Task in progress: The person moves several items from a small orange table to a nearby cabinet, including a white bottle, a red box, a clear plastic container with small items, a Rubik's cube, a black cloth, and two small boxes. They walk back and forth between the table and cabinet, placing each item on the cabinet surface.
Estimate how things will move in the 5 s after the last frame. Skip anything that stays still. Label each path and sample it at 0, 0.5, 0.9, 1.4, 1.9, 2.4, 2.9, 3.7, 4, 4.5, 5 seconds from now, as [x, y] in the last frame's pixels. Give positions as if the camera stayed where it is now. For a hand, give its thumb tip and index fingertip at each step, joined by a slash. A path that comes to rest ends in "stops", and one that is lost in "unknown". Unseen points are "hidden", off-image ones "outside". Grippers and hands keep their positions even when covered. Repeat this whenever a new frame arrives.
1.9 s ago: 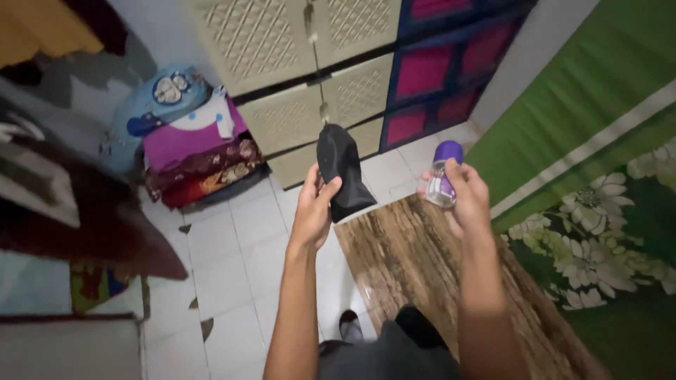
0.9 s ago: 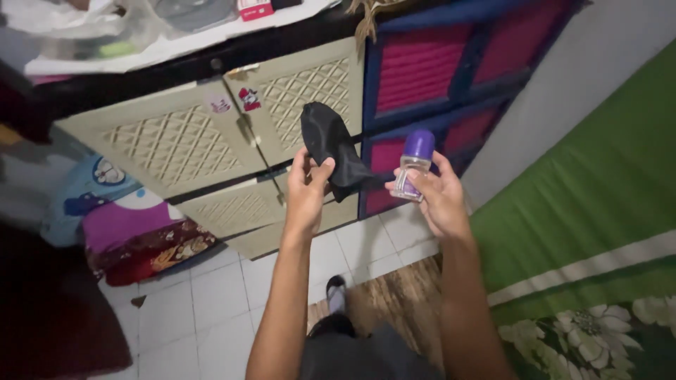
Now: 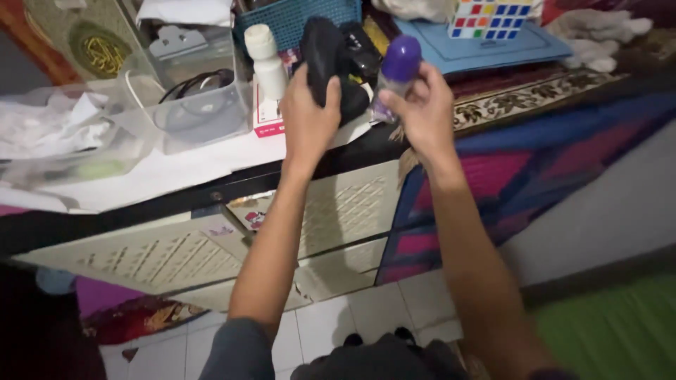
black cloth pouch: [328, 61] [324, 53] [328, 55] [323, 74] [323, 74] hidden hidden hidden hidden hidden hidden
clear roll-on bottle with purple cap: [395, 77] [346, 64] [350, 62] [352, 60] [352, 60] hidden hidden hidden hidden hidden hidden
left hand: [334, 83]/[308, 65] [331, 81]/[324, 63] [336, 87]/[320, 66] [324, 133]/[306, 104] [262, 212]/[244, 189] outside outside unknown
right hand: [383, 95]/[403, 65] [342, 88]/[354, 59] [350, 85]/[357, 52] [361, 102]/[363, 80] [337, 148]/[334, 140] [206, 304]/[194, 294] outside unknown

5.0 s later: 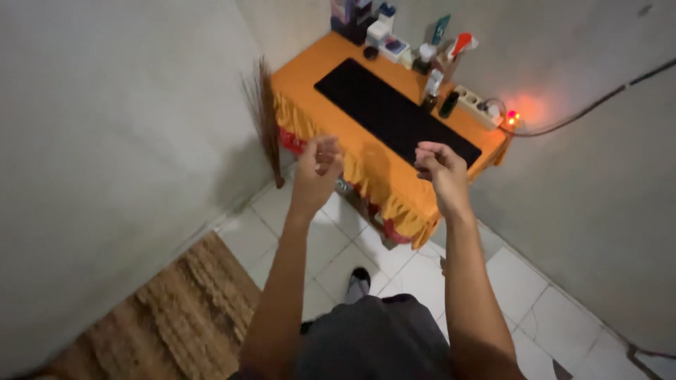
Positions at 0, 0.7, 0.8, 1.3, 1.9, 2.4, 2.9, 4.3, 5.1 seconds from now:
small white and light-blue box: [377, 33] [377, 33] [377, 33] [377, 33] [377, 33] [379, 45] [371, 43] [367, 36] [395, 126]
tall white and navy skincare box: [387, 15] [387, 15] [387, 15] [387, 15] [387, 15] [387, 15] [387, 15] [381, 57] [409, 158]
left hand: [341, 157]/[335, 138] [332, 61]/[332, 44] [330, 50]/[330, 35] [338, 33]/[339, 19] [368, 56]/[370, 46] [375, 55]/[376, 48] [369, 46]/[364, 44] [368, 51]/[375, 38] [394, 148]/[414, 134]
right hand: [425, 156]/[422, 146] [406, 87]/[406, 83] [401, 78]/[401, 76] [385, 56]/[385, 56] [380, 57]/[384, 51] [373, 61]/[382, 56] [380, 36]/[383, 33] [394, 44]/[399, 47] [405, 150]/[426, 154]

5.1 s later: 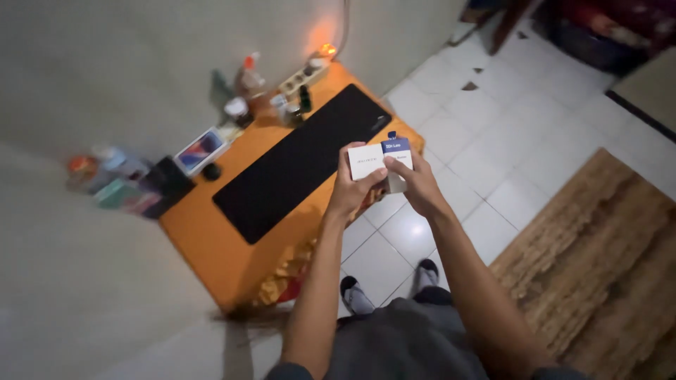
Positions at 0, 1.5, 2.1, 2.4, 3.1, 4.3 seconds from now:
small white and light-blue box: [367, 161] outside outside outside outside outside
tall white and navy skincare box: [397, 160] outside outside outside outside outside
left hand: [383, 171]/[364, 145] outside outside outside outside outside
right hand: [390, 160]/[390, 142] outside outside outside outside outside

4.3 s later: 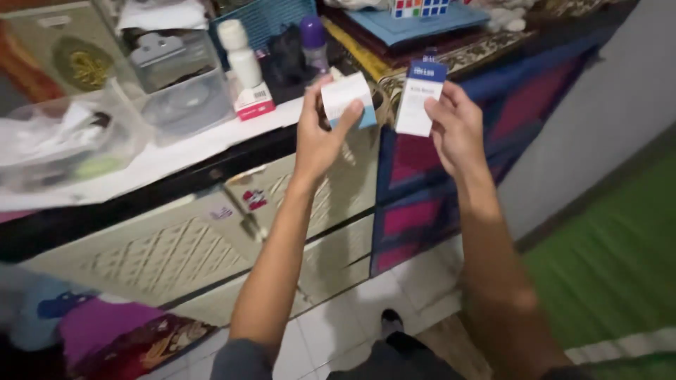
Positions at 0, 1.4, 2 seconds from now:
small white and light-blue box: [348, 101] [373, 2] hidden
tall white and navy skincare box: [420, 98] outside [418, 3]
left hand: [359, 105]/[337, 78] [374, 21]/outside [266, 150]/[251, 135]
right hand: [432, 97]/[431, 78] [401, 20]/outside [343, 109]/[346, 97]

